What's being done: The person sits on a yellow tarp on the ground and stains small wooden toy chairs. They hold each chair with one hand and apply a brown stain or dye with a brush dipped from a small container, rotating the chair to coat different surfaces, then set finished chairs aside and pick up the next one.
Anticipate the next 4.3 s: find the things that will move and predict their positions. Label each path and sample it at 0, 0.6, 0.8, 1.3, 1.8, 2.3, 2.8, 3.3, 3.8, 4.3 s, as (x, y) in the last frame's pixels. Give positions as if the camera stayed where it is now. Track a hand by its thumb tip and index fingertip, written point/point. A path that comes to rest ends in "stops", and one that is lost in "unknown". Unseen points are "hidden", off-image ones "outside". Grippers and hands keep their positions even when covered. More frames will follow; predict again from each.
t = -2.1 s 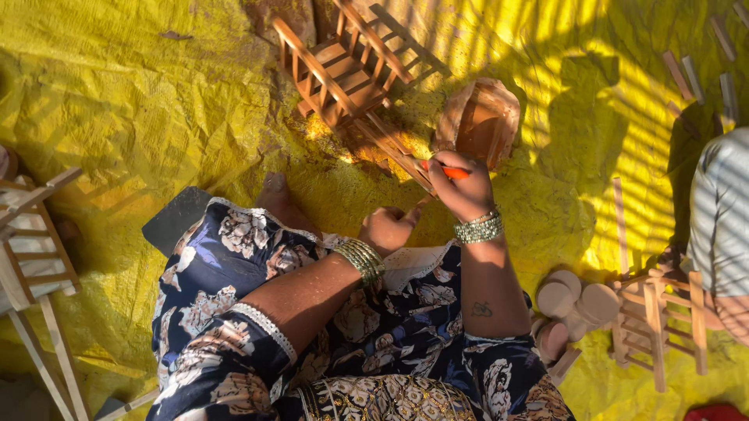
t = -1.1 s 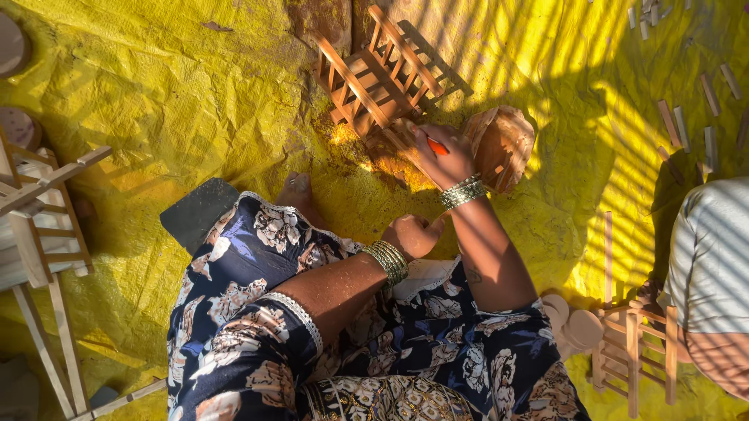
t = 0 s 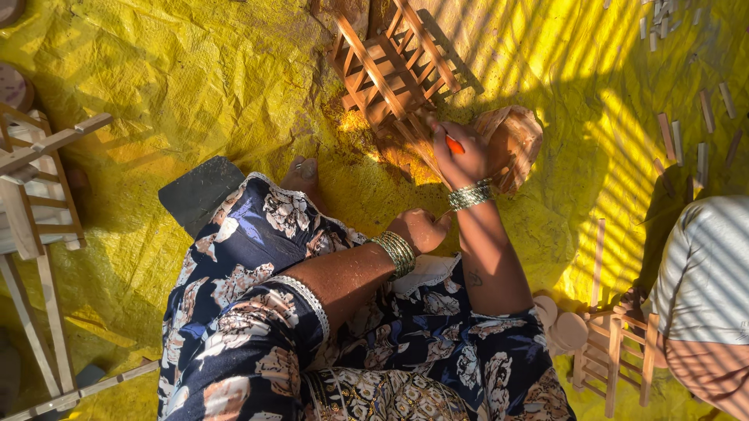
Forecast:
orange-handled paintbrush: (447, 138) (451, 130) (430, 139) (388, 64) (367, 51) (412, 124) (414, 100) (412, 123) (436, 109) (446, 103)
left hand: (450, 217)/(431, 235) (448, 214)/(430, 228) (448, 219)/(430, 234) (449, 217)/(435, 227) (448, 225)/(445, 227) (444, 226)/(446, 227) (443, 228)/(443, 227) (445, 215)/(444, 220) (447, 210)/(434, 225) (445, 212)/(426, 229)
right hand: (443, 127)/(442, 122) (444, 117)/(444, 108) (426, 137)/(423, 130) (374, 57)/(384, 60) (352, 43)/(355, 35) (396, 121)/(405, 122) (397, 89)/(402, 90) (401, 116)/(402, 111) (435, 103)/(428, 103) (438, 101)/(441, 90)

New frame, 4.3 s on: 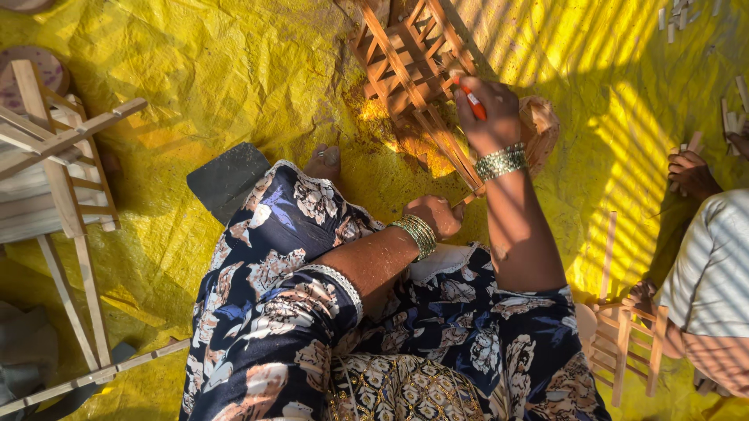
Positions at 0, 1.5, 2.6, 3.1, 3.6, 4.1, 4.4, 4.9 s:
brown-stained wooden toy cart with slatted sides and long T-handle: (414, 82) (407, 97) (414, 89) (428, 80) (424, 73) (421, 81) (414, 83) (477, 66)
orange-handled paintbrush: (468, 95) (399, 47) (389, 26) (443, 53) (515, 177) (504, 190) (502, 198) (549, 198)
left hand: (462, 203)/(442, 221) (461, 218)/(454, 229) (460, 223)/(458, 227) (465, 203)/(461, 208) (459, 201)/(444, 215) (451, 206)/(429, 215) (437, 207)/(422, 208) (484, 117)/(494, 117)
right hand: (461, 93)/(463, 82) (390, 43)/(390, 46) (383, 26)/(384, 15) (438, 50)/(441, 54) (511, 172)/(510, 164) (506, 185)/(505, 185) (504, 194)/(506, 198) (533, 221)/(550, 209)

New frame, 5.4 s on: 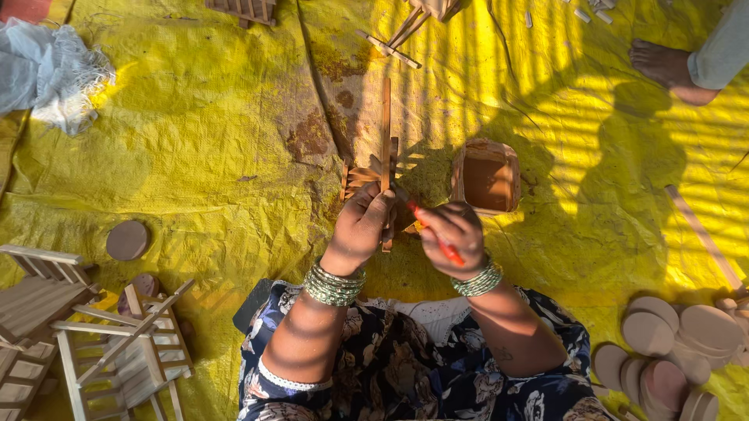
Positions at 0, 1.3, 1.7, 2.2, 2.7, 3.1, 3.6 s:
brown-stained wooden toy cart with slatted sides and long T-handle: (377, 181) (371, 196) (358, 187) (350, 188) (338, 193) (328, 199) (356, 201)
orange-handled paintbrush: (423, 219) (431, 217) (419, 210) (418, 206) (406, 211) (387, 226) (417, 200)
left hand: (387, 194)/(392, 206) (350, 186)/(361, 193) (318, 181)/(329, 189) (266, 179)/(285, 182) (193, 188)/(225, 182) (278, 171)/(274, 164) (314, 182)/(330, 179)
right hand: (422, 229)/(421, 215) (446, 229)/(439, 216) (428, 207)/(420, 203) (430, 206)/(422, 202) (413, 213)/(407, 207) (393, 231)/(388, 224) (419, 205)/(417, 198)

